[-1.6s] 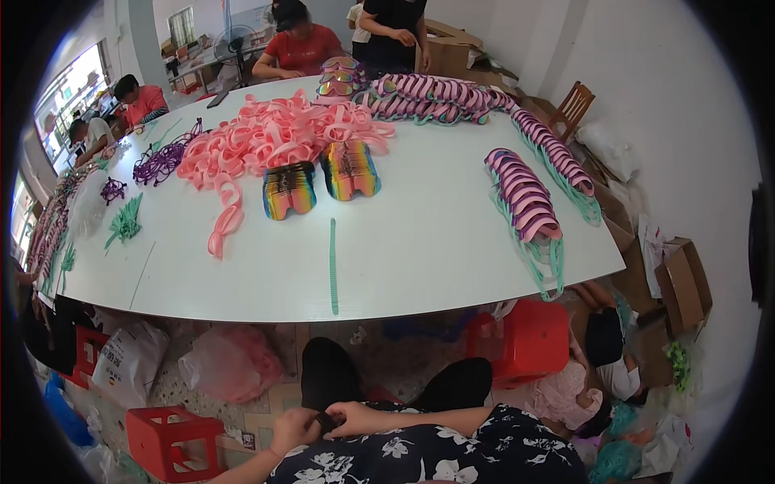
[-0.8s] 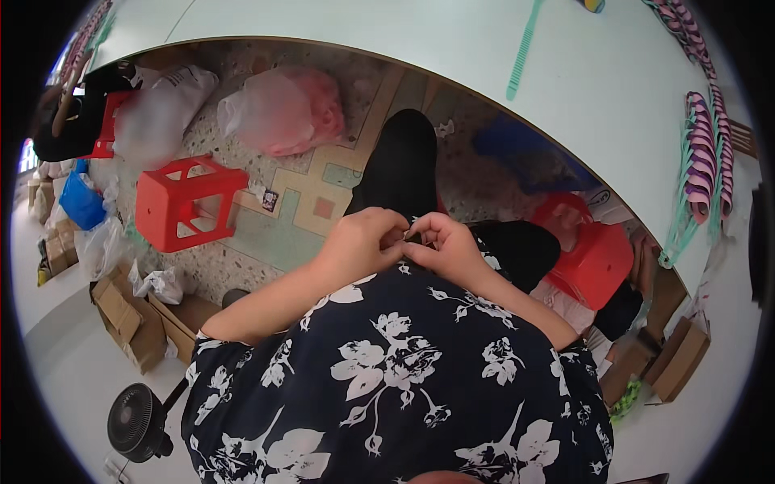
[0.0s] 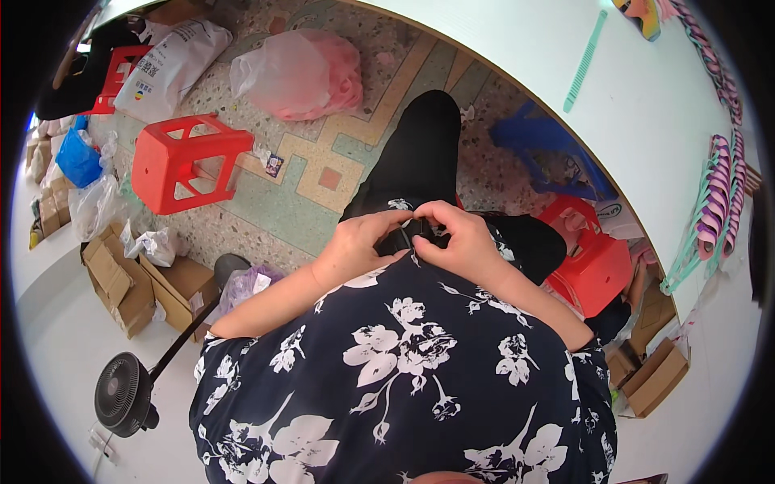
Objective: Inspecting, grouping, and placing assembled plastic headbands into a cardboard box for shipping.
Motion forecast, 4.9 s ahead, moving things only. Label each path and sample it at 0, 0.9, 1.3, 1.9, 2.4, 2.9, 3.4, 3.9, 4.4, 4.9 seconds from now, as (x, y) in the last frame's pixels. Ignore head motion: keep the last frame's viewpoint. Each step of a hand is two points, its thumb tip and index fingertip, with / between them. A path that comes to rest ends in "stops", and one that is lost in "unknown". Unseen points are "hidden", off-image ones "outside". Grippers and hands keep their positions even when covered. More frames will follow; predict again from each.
left hand: (405, 252)/(409, 212) (388, 250)/(380, 234) (412, 250)/(399, 220) (418, 249)/(411, 221) (412, 242)/(395, 200) (413, 247)/(406, 208) (420, 241)/(417, 213) (416, 235)/(412, 211) (430, 239)/(419, 214) (422, 238)/(413, 214)
right hand: (419, 241)/(418, 214) (424, 227)/(418, 216) (414, 229)/(421, 219) (432, 225)/(438, 215) (425, 220)/(429, 182) (426, 228)/(422, 215) (438, 220)/(436, 208) (426, 229)/(424, 218) (446, 221)/(447, 216) (434, 227)/(428, 210)

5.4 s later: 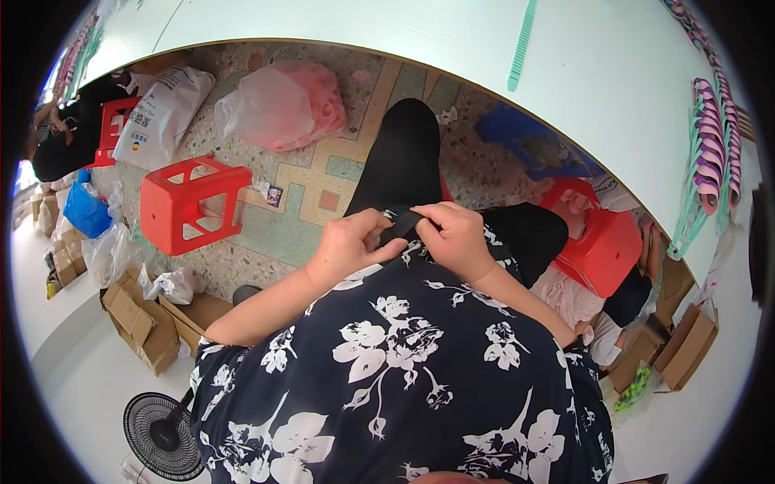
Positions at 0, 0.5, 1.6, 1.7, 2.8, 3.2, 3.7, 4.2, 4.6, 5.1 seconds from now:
left hand: (398, 244)/(384, 229) (389, 227)/(387, 220) (397, 233)/(386, 222) (397, 234)/(385, 222) (398, 234)/(385, 193) (409, 250)/(395, 200) (414, 254)/(405, 233) (400, 258)/(395, 241) (432, 211)/(420, 222) (461, 223)/(445, 230)
right hand: (423, 220)/(418, 210) (395, 250)/(398, 216) (406, 241)/(404, 218) (406, 242)/(403, 219) (408, 239)/(394, 219) (411, 230)/(404, 233) (427, 224)/(417, 226) (443, 214)/(431, 215) (445, 208)/(435, 212) (488, 172)/(453, 192)

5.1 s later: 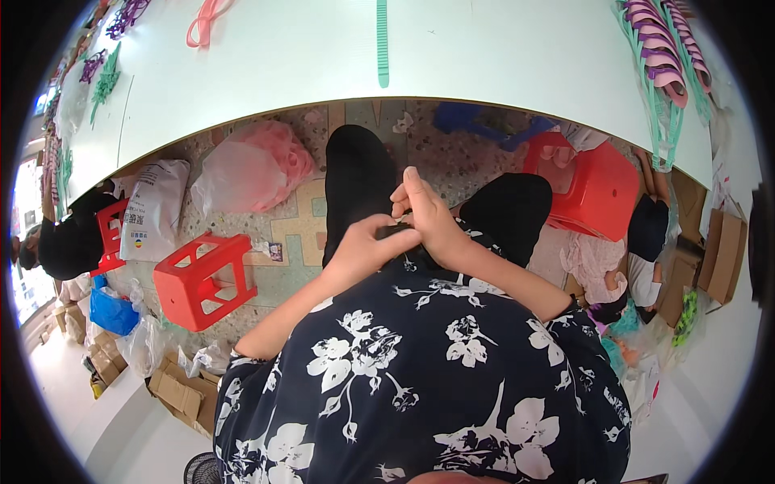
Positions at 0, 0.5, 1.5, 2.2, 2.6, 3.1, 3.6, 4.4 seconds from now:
left hand: (407, 227)/(400, 238) (409, 236)/(403, 235) (394, 208)/(403, 228) (424, 229)/(418, 234) (418, 256)/(429, 247) (434, 238)/(439, 236) (470, 238)/(475, 234) (539, 140)/(527, 151)
right hand: (414, 170)/(397, 199) (411, 249)/(417, 228) (427, 256)/(425, 230) (432, 263)/(426, 231) (462, 264)/(458, 242) (499, 297)/(498, 286) (546, 311)/(544, 303) (589, 287)/(582, 282)

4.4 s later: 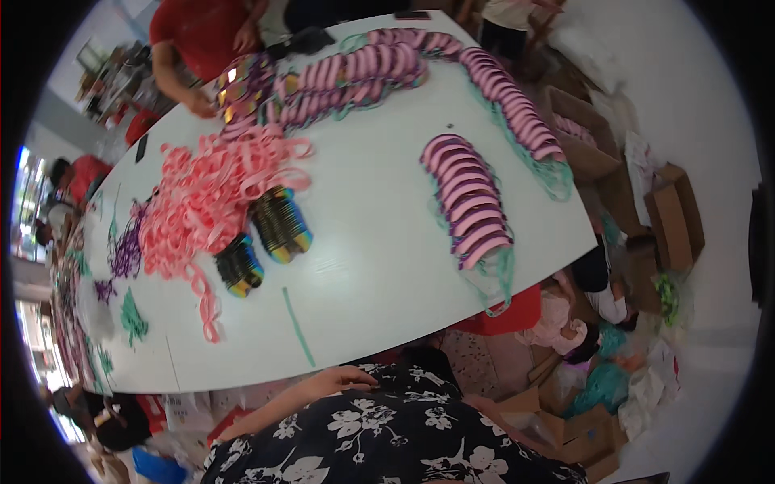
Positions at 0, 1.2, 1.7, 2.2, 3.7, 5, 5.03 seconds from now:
left hand: (366, 386)/(372, 382) (421, 338)/(407, 336) (533, 322)/(531, 307) (513, 264)/(509, 257) (530, 274)/(527, 272) (519, 306)/(513, 306) (519, 306)/(513, 305)
right hand: (459, 406)/(457, 403) (464, 403)/(466, 406) (496, 404)/(495, 405) (524, 427)/(521, 430) (624, 279)/(625, 273) (564, 229)/(559, 227) (564, 228)/(559, 227)

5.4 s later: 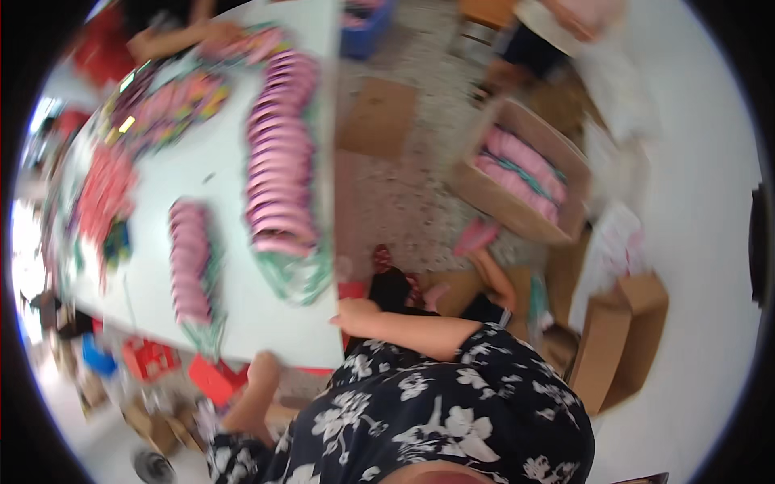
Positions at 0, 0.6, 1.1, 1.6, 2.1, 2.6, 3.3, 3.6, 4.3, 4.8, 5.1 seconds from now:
left hand: (271, 362)/(269, 362) (282, 367)/(278, 362) (280, 370)/(273, 366) (318, 325)/(309, 327) (346, 300)/(340, 308) (328, 299)/(323, 305) (334, 283)/(327, 289) (343, 280)/(334, 286) (357, 281)/(349, 286) (356, 285)/(349, 290) (349, 280)/(342, 285)
right hand: (333, 323)/(339, 317) (353, 308)/(359, 299) (383, 258)/(391, 252) (479, 235)/(484, 234) (471, 219)/(477, 220) (439, 220)/(442, 219) (454, 207)/(452, 206) (463, 208)/(461, 207) (470, 213)/(467, 211) stops

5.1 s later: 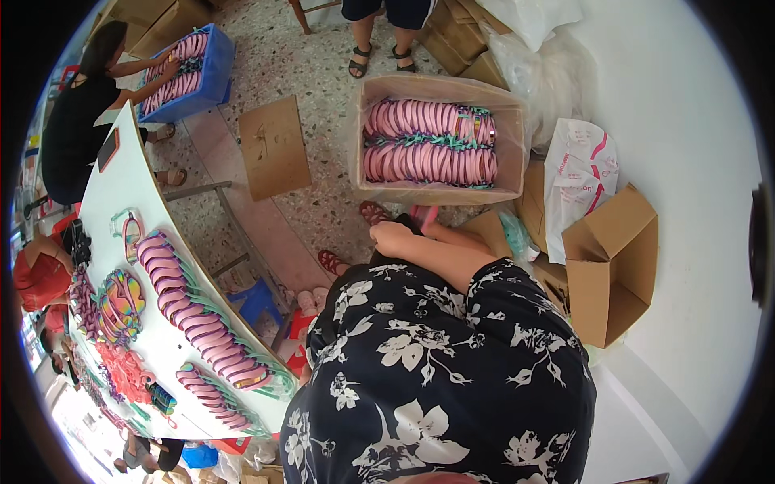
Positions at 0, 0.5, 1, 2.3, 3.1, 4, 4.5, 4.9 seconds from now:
left hand: (313, 355)/(311, 358) (290, 362)/(293, 363) (285, 354)/(288, 354) (297, 352)/(297, 352) (301, 362)/(302, 363) (285, 386)/(288, 384) (250, 369)/(257, 360) (241, 361)/(251, 350)
right hand: (380, 243)/(376, 240) (324, 264)/(326, 261) (328, 263)/(326, 257) (330, 250)/(326, 246) (329, 260)/(321, 252) (285, 283)/(282, 277) (260, 358)/(243, 354) (262, 356)/(234, 349)

